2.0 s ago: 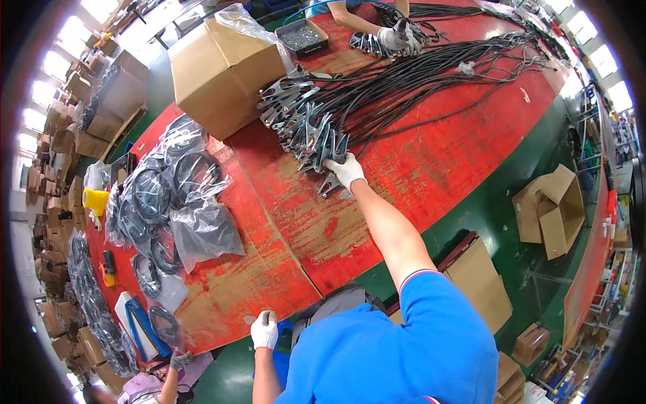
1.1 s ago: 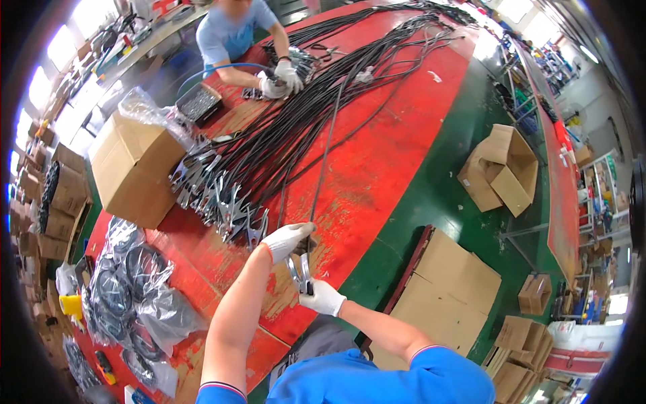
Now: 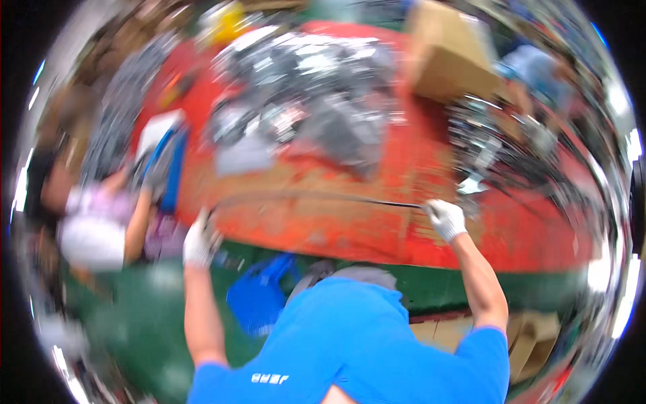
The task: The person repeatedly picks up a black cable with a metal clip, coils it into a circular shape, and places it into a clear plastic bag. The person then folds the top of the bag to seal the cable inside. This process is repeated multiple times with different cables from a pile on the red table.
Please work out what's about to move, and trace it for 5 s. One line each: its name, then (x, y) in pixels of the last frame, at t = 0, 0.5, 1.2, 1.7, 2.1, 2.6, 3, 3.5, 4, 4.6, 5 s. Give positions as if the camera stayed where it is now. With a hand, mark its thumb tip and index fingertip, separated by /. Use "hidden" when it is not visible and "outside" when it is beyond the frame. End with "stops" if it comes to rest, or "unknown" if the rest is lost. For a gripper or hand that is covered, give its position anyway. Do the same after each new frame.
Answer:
black cable with metal clamp: (389, 203) (294, 260) (348, 241) (292, 238) (248, 242) (308, 247) (230, 263) (295, 248) (367, 252) (361, 247) (325, 215)
left hand: (202, 210)/(215, 215) (226, 217)/(239, 226) (321, 218)/(329, 231) (227, 224)/(239, 239) (200, 230)/(212, 240) (271, 232)/(292, 252) (171, 276)/(190, 280) (273, 234)/(282, 250) (355, 247)/(350, 250) (357, 252)/(346, 253) (279, 206)/(278, 223)
right hand: (423, 210)/(425, 210) (340, 272)/(333, 267) (344, 212)/(337, 207) (398, 199)/(393, 195) (341, 275)/(334, 269) (294, 236)/(291, 231) (398, 216)/(394, 211) (365, 260)/(363, 255) (388, 211)/(390, 203) (493, 192)/(494, 188) (454, 212)/(444, 202)

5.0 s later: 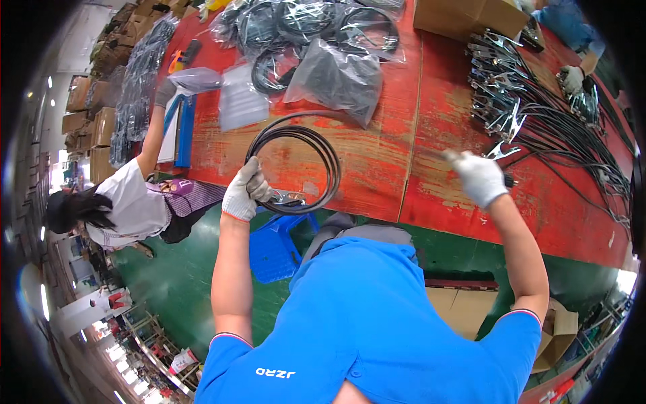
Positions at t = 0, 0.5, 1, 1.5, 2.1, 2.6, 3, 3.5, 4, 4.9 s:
black cable with metal clamp: (296, 165) (295, 183) (270, 156) (276, 156) (277, 157) (275, 158) (275, 164) stops
left hand: (250, 157)/(251, 175) (293, 175)/(301, 180) (295, 179)/(282, 177) (292, 199)/(291, 186) (282, 153)/(275, 138) (278, 148)/(273, 137) (279, 160)/(260, 145) (250, 121)/(252, 117) (259, 121)/(261, 121) (265, 117)/(268, 115)
right hand: (465, 169)/(452, 156) (314, 198)/(313, 194) (305, 130)/(286, 152) (300, 151)/(319, 143) (299, 158)/(315, 140) (296, 160)/(313, 140) (295, 164)/(310, 148) (303, 135)/(310, 132) (272, 118)/(274, 125) (283, 109)/(284, 114)

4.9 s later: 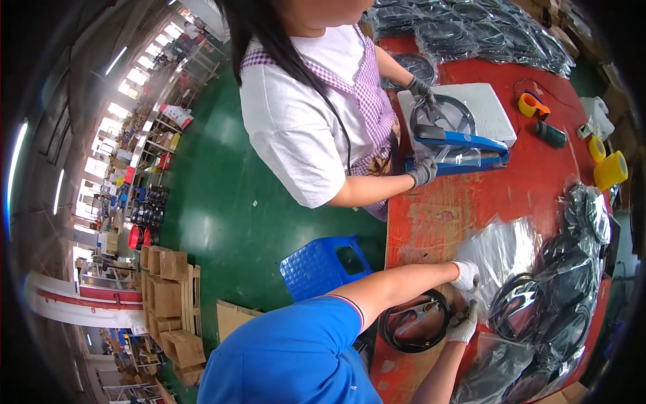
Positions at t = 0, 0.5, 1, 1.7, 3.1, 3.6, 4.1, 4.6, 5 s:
clear plastic bag: (495, 258) (498, 261) (495, 262) (499, 269) (492, 265) (489, 276) (477, 288) (477, 290) (471, 295)
left hand: (470, 291)/(472, 286) (470, 292)/(471, 288) (467, 289)/(470, 285) (460, 290)/(462, 283) (456, 278)/(455, 277) (442, 265)/(436, 255) (431, 282)/(430, 273) (429, 282)/(423, 277) (429, 274)/(421, 273)
right hand: (476, 304)/(471, 301) (476, 302)/(470, 306) (476, 306)/(469, 311) (470, 304)/(463, 304) (475, 306)/(477, 303) (476, 323)/(481, 325) (444, 326)/(438, 328) (438, 330)/(430, 329) (445, 331)/(432, 331)

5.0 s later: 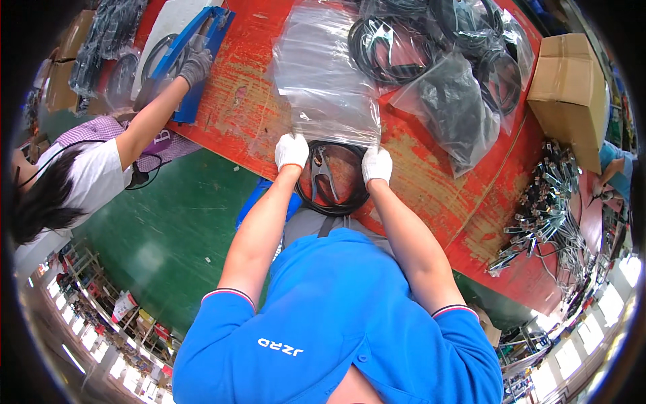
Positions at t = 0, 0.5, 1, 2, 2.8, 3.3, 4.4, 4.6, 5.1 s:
black cable with metal clamp: (332, 178) (332, 178) (332, 178) (332, 178) (332, 178) (332, 178) (283, 117) (274, 94) (275, 89)
clear plastic bag: (331, 99) (329, 101) (327, 104) (327, 112) (330, 125) (326, 141) (284, 122) (273, 101) (276, 96)
left hand: (299, 133)/(297, 140) (297, 139)/(295, 137) (297, 136)/(290, 140) (291, 152)/(285, 151) (289, 172)/(285, 170) (289, 193)/(285, 193) (217, 129)/(223, 136) (220, 139)/(224, 147) (304, 167)/(303, 170)
right hand: (374, 140)/(370, 152) (377, 142)/(373, 150) (373, 146)/(379, 151) (370, 158)/(374, 160) (368, 172)/(372, 181) (362, 189)/(363, 195) (336, 112)/(337, 125) (306, 165)/(318, 163) (387, 206)/(390, 207)

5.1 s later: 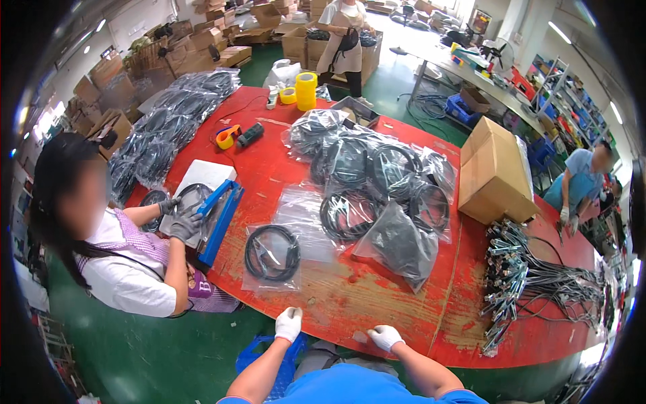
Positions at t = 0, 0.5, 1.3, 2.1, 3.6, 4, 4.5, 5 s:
black cable with metal clamp: hidden hidden (517, 309) (524, 314) (550, 327) (539, 324) (403, 322) (342, 300)
left hand: (298, 310)/(298, 314) (344, 310)/(339, 318) (415, 344)/(404, 342) (457, 343)/(448, 340) (519, 330)/(514, 337) (467, 320)/(459, 332) (250, 316)/(262, 325) (226, 317)/(229, 320)
right hand: (369, 332)/(373, 334) (434, 341)/(429, 349) (501, 315)/(497, 321) (497, 327)/(496, 322) (515, 354)/(518, 352) (505, 326)/(505, 323) (446, 338)/(444, 333) (414, 309)/(410, 303)

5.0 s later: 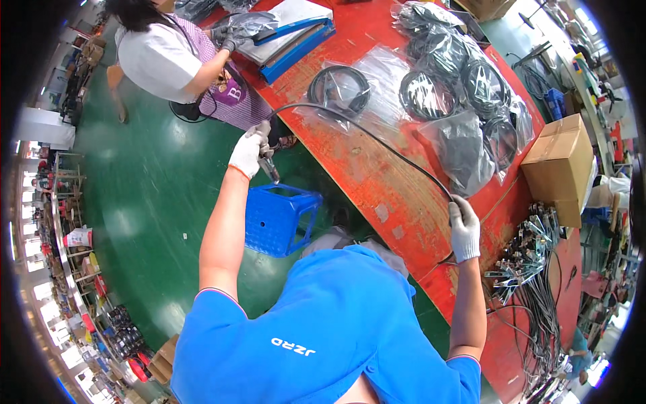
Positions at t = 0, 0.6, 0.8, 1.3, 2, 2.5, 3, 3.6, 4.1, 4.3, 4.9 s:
black cable with metal clamp: (394, 151) (415, 159) (399, 170) (415, 194) (418, 213) (405, 200) (399, 209) (326, 129) (361, 149) (393, 177) (414, 218)
left hand: (264, 123)/(266, 129) (253, 119)/(259, 128) (286, 119)/(295, 134) (405, 160)/(400, 172) (432, 159)/(430, 187) (415, 177)/(399, 193) (416, 177)/(411, 195) (285, 98)/(292, 107) (333, 101)/(334, 113) (382, 147)/(377, 157) (410, 168)/(410, 189)
right hand: (452, 205)/(450, 199) (494, 213)/(493, 202) (450, 227)/(447, 223) (421, 229)/(412, 220) (435, 182)/(428, 174) (419, 176)/(415, 182) (416, 174)/(416, 184) (467, 242)/(466, 235) (391, 245)/(392, 240) (403, 228)/(401, 221) (433, 179)/(430, 170)

